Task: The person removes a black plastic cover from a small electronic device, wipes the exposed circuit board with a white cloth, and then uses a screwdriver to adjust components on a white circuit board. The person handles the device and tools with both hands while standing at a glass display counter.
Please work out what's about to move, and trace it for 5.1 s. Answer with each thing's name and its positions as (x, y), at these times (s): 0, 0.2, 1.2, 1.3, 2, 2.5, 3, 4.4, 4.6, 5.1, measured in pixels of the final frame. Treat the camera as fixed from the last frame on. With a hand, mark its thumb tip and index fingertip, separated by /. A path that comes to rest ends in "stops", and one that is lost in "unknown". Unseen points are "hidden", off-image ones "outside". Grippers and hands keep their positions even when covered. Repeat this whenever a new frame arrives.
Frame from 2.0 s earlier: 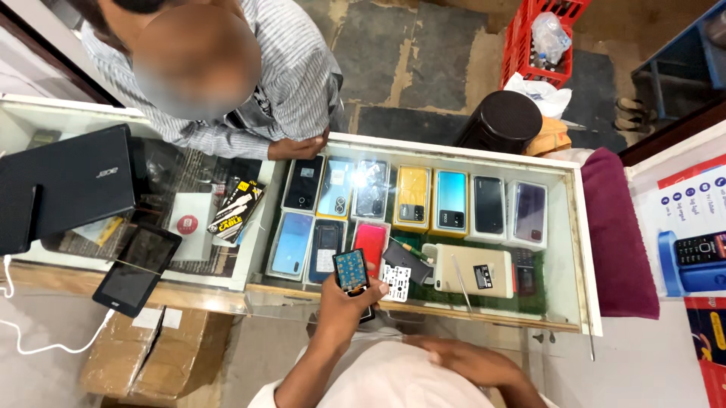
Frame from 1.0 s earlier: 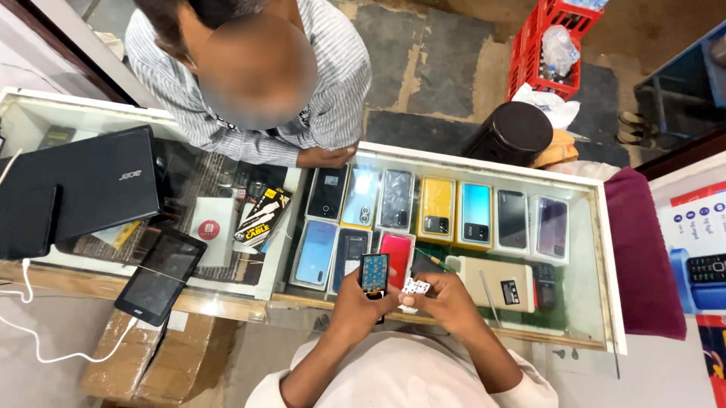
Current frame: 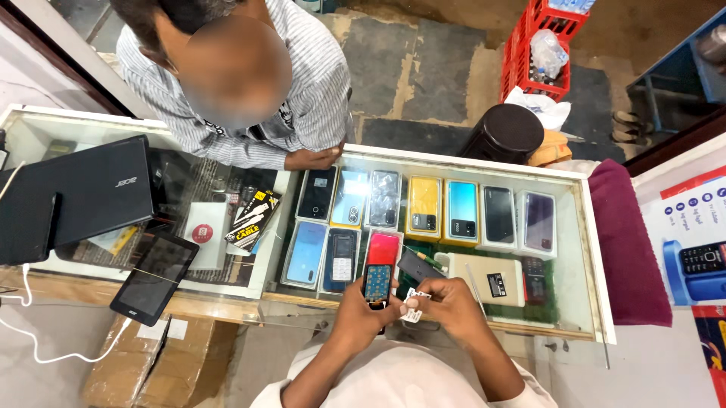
blue phone circuit board with screen: (378, 287) (377, 288) (376, 261) (382, 261) (434, 271) (408, 285) (431, 307) (429, 298) (431, 297) (417, 294)
white perforated keypad sheet: (413, 307) (414, 307) (414, 278) (420, 279) (464, 295) (441, 300) (465, 320) (459, 318) (461, 314) (452, 295)
left hand: (404, 309)/(394, 287) (405, 310)/(394, 288) (403, 279)/(393, 262) (409, 276)/(398, 258) (462, 291)/(451, 271) (440, 300)/(425, 284) (464, 325)/(449, 305) (458, 318)/(445, 297) (459, 317)/(447, 297) (450, 305)/(434, 289)
right hand: (412, 302)/(416, 306) (413, 299)/(417, 302) (427, 254)/(427, 251) (428, 257)/(428, 255) (487, 275)/(488, 274) (456, 272)/(461, 265) (694, 405)/(694, 382) (461, 309)/(461, 313) (470, 296)/(464, 300) (458, 310)/(454, 305)

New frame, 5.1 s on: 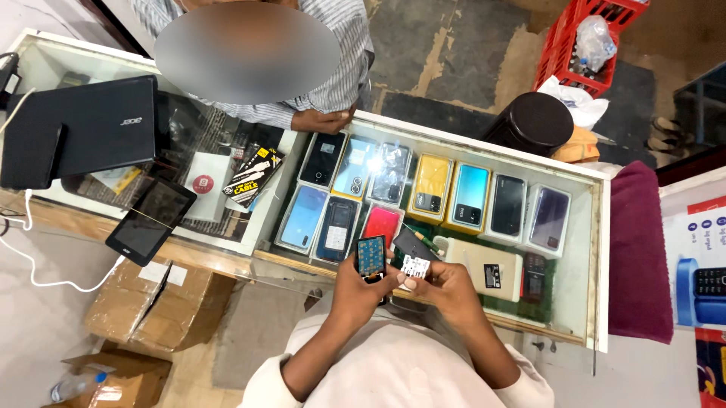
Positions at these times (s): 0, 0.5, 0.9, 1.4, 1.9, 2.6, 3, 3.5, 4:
blue phone circuit board with screen: (371, 261) (351, 256) (343, 252) (345, 266) (334, 260) (306, 223) (315, 224) (435, 272) (474, 289)
white perforated keypad sheet: (414, 269) (396, 261) (393, 264) (417, 279) (398, 275) (404, 275) stops
thin metal tool: (466, 271) (466, 271) (466, 271) (466, 271) (466, 271) (465, 269) (471, 267) (491, 267) hidden
left hand: (401, 276)/(390, 258) (384, 265)/(373, 248) (375, 263)/(365, 246) (371, 281)/(362, 263) (345, 272)/(326, 239) (315, 230)/(296, 199) (328, 233)/(312, 208) (444, 292)/(431, 243) (482, 310)/(473, 255)
right hand: (412, 283)/(410, 278) (419, 272)/(421, 276) (402, 281)/(402, 270) (409, 282)/(412, 275) (391, 271)/(395, 271) (461, 281)/(465, 268) (465, 285)/(471, 268) (462, 257)/(462, 250) (425, 254)/(415, 249)

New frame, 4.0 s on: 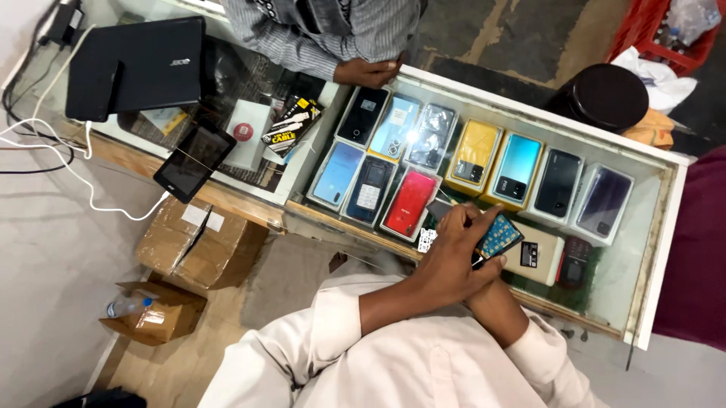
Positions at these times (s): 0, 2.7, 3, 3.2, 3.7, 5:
blue phone circuit board with screen: (496, 239) (328, 193) stops
thin metal tool: hidden (459, 224) (467, 214) (478, 231) (463, 235) (461, 229)
dark gray phone back cover: (441, 210) (453, 196) (454, 195) (461, 199) stops
small green and yellow screwdriver: (439, 175) (439, 175) (480, 177) (486, 182) stops
right hand: (448, 204)/(438, 198) (452, 220)/(454, 202) (461, 214)/(463, 199) (471, 218)/(470, 207) (443, 225)/(447, 222) (436, 222)/(443, 217)

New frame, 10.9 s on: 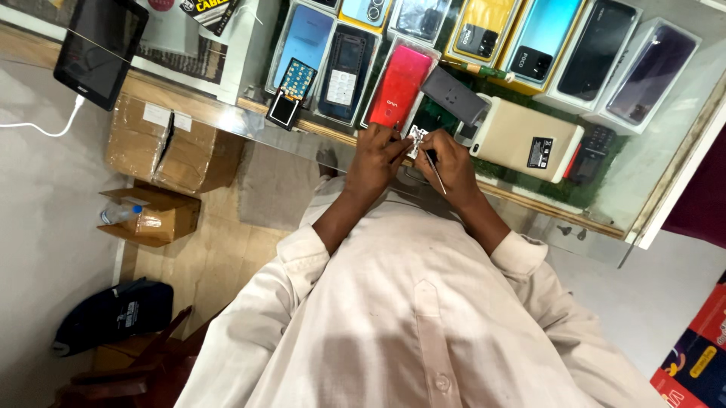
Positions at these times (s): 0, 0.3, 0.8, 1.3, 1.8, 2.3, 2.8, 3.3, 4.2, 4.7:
right hand: (410, 145)/(420, 137) (410, 144)/(420, 136) (409, 144)/(419, 134) (410, 147)/(418, 140) (409, 149)/(418, 146) (407, 152)/(416, 146) (408, 153)/(419, 147) (409, 152)/(419, 148) stops

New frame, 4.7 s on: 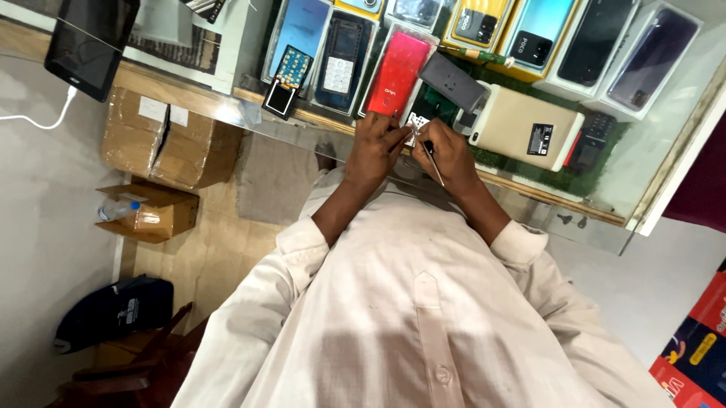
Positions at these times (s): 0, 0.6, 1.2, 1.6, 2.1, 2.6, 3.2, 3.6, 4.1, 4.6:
white perforated keypad sheet: (415, 127) (417, 129) (418, 130) (420, 130) (421, 129) (487, 195) (488, 227) (481, 215) (462, 208) (460, 203)
thin metal tool: (432, 162) (437, 160) (466, 154) (452, 163) (492, 138) (518, 128) stops
left hand: (415, 134)/(419, 121) (416, 133)/(418, 120) (419, 131)/(417, 120) (420, 132)/(418, 124) (415, 130)/(413, 122) (465, 198)/(465, 187) (470, 221)/(474, 190) (472, 203)/(479, 198) (461, 193)/(465, 191) (466, 188)/(463, 182)
right hand: (405, 137)/(417, 133) (409, 132)/(422, 127) (437, 124)/(440, 118) (428, 136)/(434, 130) (467, 121)/(471, 128) (515, 129)/(525, 134) (512, 211)/(508, 221) (501, 198)/(499, 206) (471, 183)/(472, 184) (470, 181)/(473, 182)

